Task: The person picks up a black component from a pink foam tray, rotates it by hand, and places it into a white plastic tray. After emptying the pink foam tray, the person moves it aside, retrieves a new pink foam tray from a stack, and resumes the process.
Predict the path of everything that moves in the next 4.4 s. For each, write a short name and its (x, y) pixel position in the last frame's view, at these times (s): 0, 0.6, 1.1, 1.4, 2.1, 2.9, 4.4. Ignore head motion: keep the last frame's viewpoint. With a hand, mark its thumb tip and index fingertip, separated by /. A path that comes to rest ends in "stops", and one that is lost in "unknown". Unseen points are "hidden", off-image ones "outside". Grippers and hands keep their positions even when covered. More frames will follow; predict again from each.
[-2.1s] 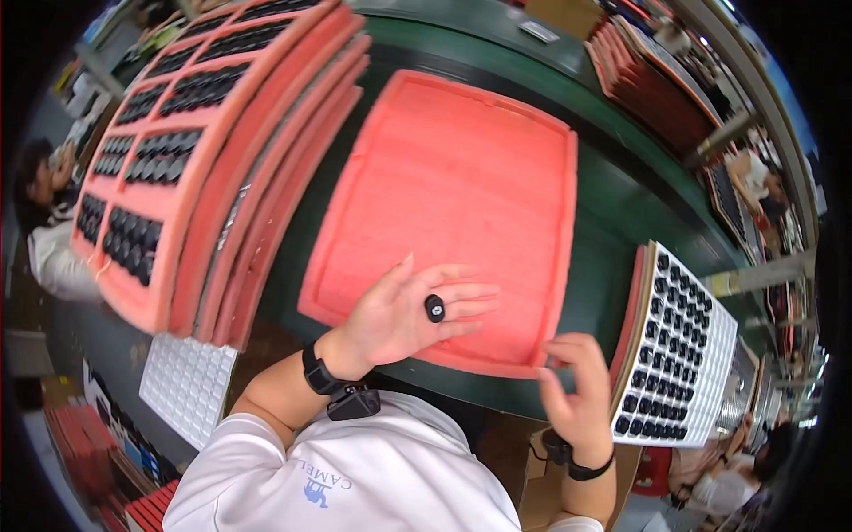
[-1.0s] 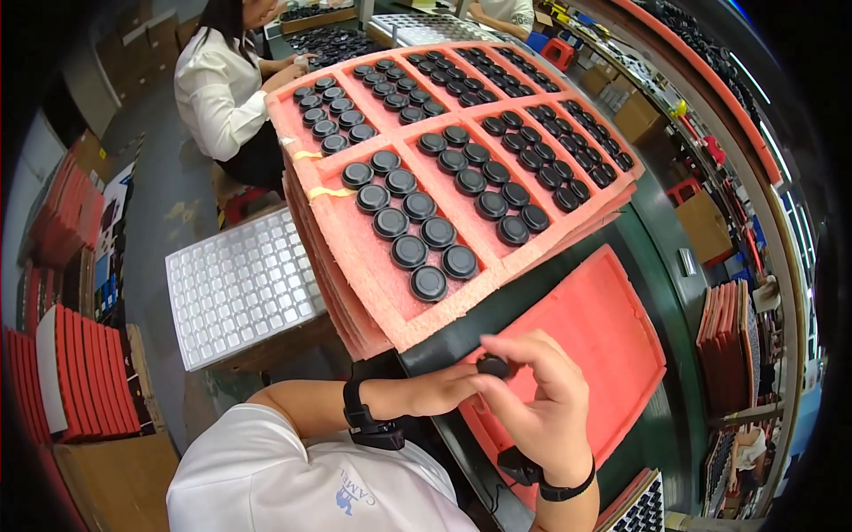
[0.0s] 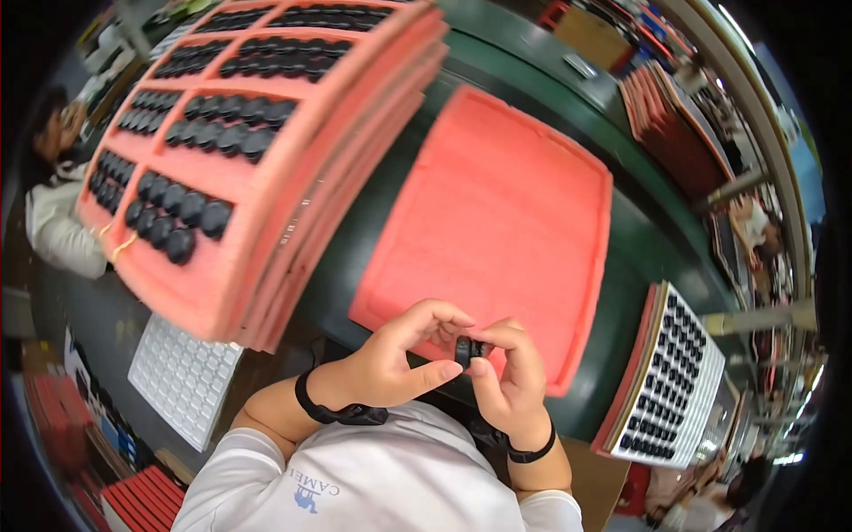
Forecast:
black oval component with metal ring: (477, 350) (665, 371) (656, 375) (664, 378) (643, 384) (622, 376) (701, 430)
round black cap component: (462, 351) (529, 367) (546, 375) (547, 380) (557, 387) (553, 380) (698, 432)
left hand: (453, 361)/(468, 327) (560, 372)/(563, 355) (568, 393)/(569, 361) (563, 397)/(569, 367) (562, 403)/(567, 370) (558, 374)/(560, 338) (588, 341)/(580, 346)
right hand: (470, 357)/(477, 332) (602, 373)/(579, 356) (588, 381)/(580, 362) (596, 382)/(586, 368) (590, 380)/(580, 371) (549, 395)/(562, 363) (694, 435)/(698, 436)

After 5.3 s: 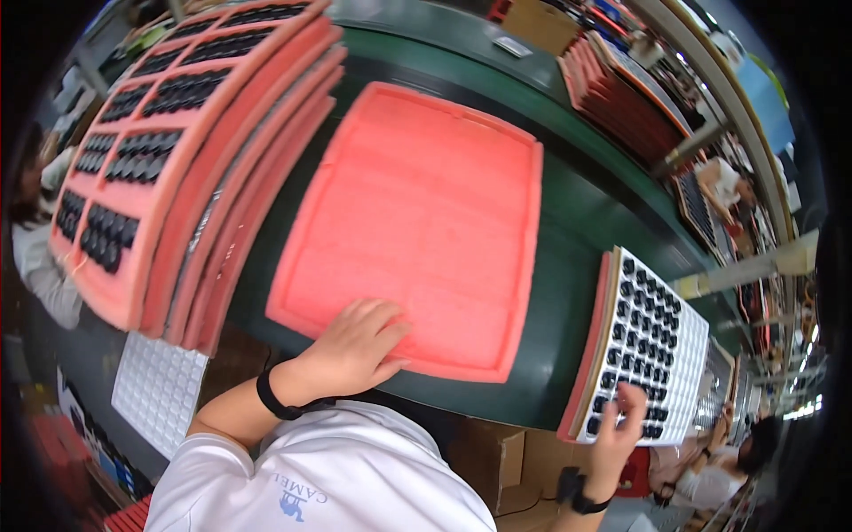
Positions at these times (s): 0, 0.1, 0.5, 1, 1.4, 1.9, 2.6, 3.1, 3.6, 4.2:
empty pink foam tray: (419, 226) (419, 226) (429, 233) (440, 237) (463, 205) (562, 254) (613, 477) outside outside hidden
left hand: (399, 359)/(403, 325) (366, 338)/(363, 302) (305, 323)/(277, 275) (285, 305)/(280, 275) (323, 261)/(332, 243) (396, 272)/(399, 226) (564, 401)/(580, 380) (525, 453)/(529, 453) (511, 445)/(511, 448) (531, 384)/(524, 385)
right hand: (612, 406)/(624, 388) (554, 395)/(565, 370) (515, 357)/(535, 331) (510, 379)/(536, 350) (516, 403)/(560, 375) (573, 466)/(607, 441) outside outside outside outside

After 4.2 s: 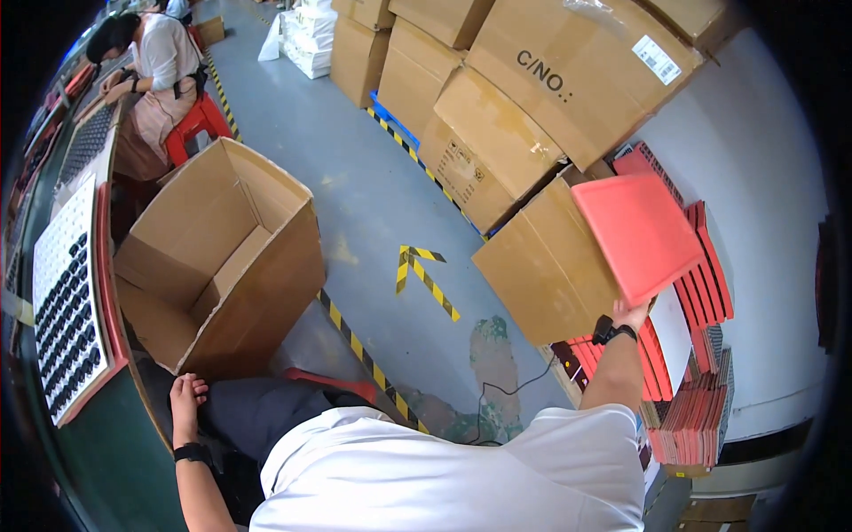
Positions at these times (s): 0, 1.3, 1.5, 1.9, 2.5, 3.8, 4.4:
black oval component with metal ring: (75, 249) (75, 249) (75, 249) (100, 238) (119, 205) (116, 419) (119, 473)
round black cap component: (76, 250) (76, 250) (76, 250) (101, 239) (120, 206) (118, 419) (121, 473)
stack of white plastic trays on pink foam: (69, 303) (69, 303) (69, 303) (97, 311) (107, 276) (90, 403) (98, 436)
left hand: (188, 374)/(195, 376) (144, 420)/(153, 412) (151, 427)/(157, 414) (173, 395)/(183, 377) (175, 362)/(183, 347) (186, 513)/(174, 487) (219, 528)/(209, 505)
right hand: (648, 296)/(638, 298) (151, 256)/(155, 253) (135, 211)/(146, 211) (132, 177)/(140, 180) (137, 171)/(135, 177) (214, 339)/(209, 345) (181, 339)/(189, 347)

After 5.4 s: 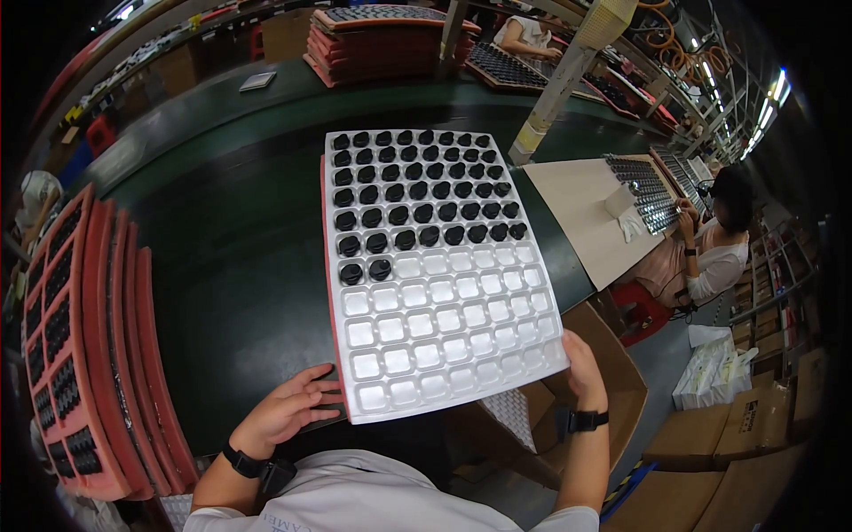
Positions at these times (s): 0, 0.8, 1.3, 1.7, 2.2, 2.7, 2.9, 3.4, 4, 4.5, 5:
black oval component with metal ring: (381, 269) (401, 252) (381, 239) (382, 240) (392, 238) (378, 234) (374, 239) (396, 252) (421, 259) (395, 262) (393, 261)
round black cap component: (381, 271) (400, 254) (379, 241) (382, 241) (390, 240) (377, 237) (373, 242) (396, 254) (422, 260) (396, 263) (393, 262)
stack of white plastic trays on pink foam: (437, 263) (449, 281) (456, 276) (465, 277) (468, 279) (456, 278) (456, 278) (447, 290) (457, 304) (444, 302) (442, 301)
left hand: (319, 391)/(332, 369) (270, 313)/(288, 297) (258, 324)/(272, 309) (263, 330)/(278, 316) (274, 331)/(286, 311) (265, 330)/(279, 315) (261, 337)/(276, 322) (290, 372)/(307, 359) (311, 382)/(322, 365) (298, 379)/(311, 362) (294, 376)/(307, 357)
right hand: (564, 336)/(551, 332) (498, 440)/(505, 423) (572, 325)/(574, 314) (545, 306)/(541, 295) (538, 342)/(537, 324) (563, 314)/(556, 302) (585, 266)/(580, 260) (581, 233)/(565, 234) (590, 240)/(568, 240) (585, 234)/(563, 233) (590, 229)/(564, 227)

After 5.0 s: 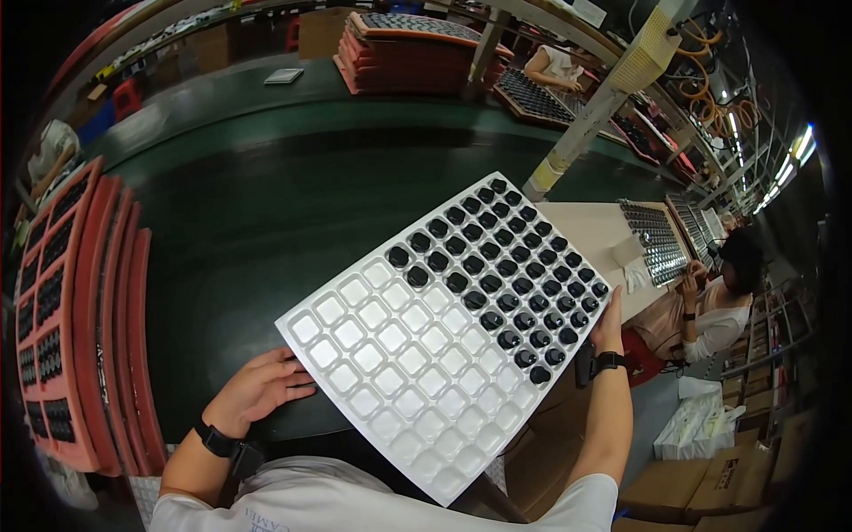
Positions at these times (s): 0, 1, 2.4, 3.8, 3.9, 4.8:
black oval component with metal ring: (417, 277) (517, 251) (511, 249) hidden hidden hidden
round black cap component: (417, 278) (517, 253) (511, 251) hidden hidden hidden
stack of white plastic trays on pink foam: (455, 326) (525, 314) (519, 312) (386, 478) stops
ten-compartment pink foam tray of black caps: (47, 303) (47, 303) (47, 303) (47, 303) (47, 303) (31, 355)
left hand: (293, 363)/(311, 349) (399, 287)/(415, 278) (382, 328)/(374, 299) unknown
right hand: (614, 286)/(589, 279) (639, 337)/(629, 325) (610, 373)/(599, 358) (85, 483)/(73, 453) (59, 455)/(52, 424) unknown

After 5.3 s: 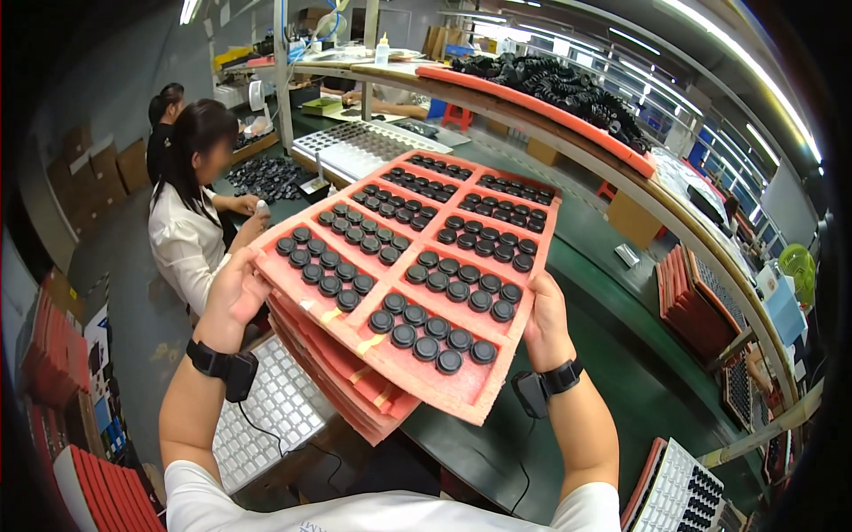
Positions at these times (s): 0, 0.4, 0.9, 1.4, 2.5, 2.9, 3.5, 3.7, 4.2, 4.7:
ten-compartment pink foam tray of black caps: (419, 246) (497, 287) (590, 404) (586, 427) (601, 442) (599, 435) (614, 384) (613, 386) (603, 392) (604, 392)
left hand: (257, 247)/(275, 233) (303, 296)/(315, 264) (456, 425)/(458, 394) (472, 435)/(469, 408) (523, 460)/(520, 419) (518, 484)/(517, 446) (549, 479)/(543, 465) (556, 400)/(552, 392) (539, 346)/(532, 330) (538, 342)/(529, 327)
right hand: (528, 276)/(519, 257) (610, 337)/(603, 314) (651, 453)/(651, 432) (647, 465)/(645, 447) outside outside (665, 485)/(666, 471) (647, 502)/(647, 489) (606, 502)/(601, 491) (603, 481)/(608, 464)

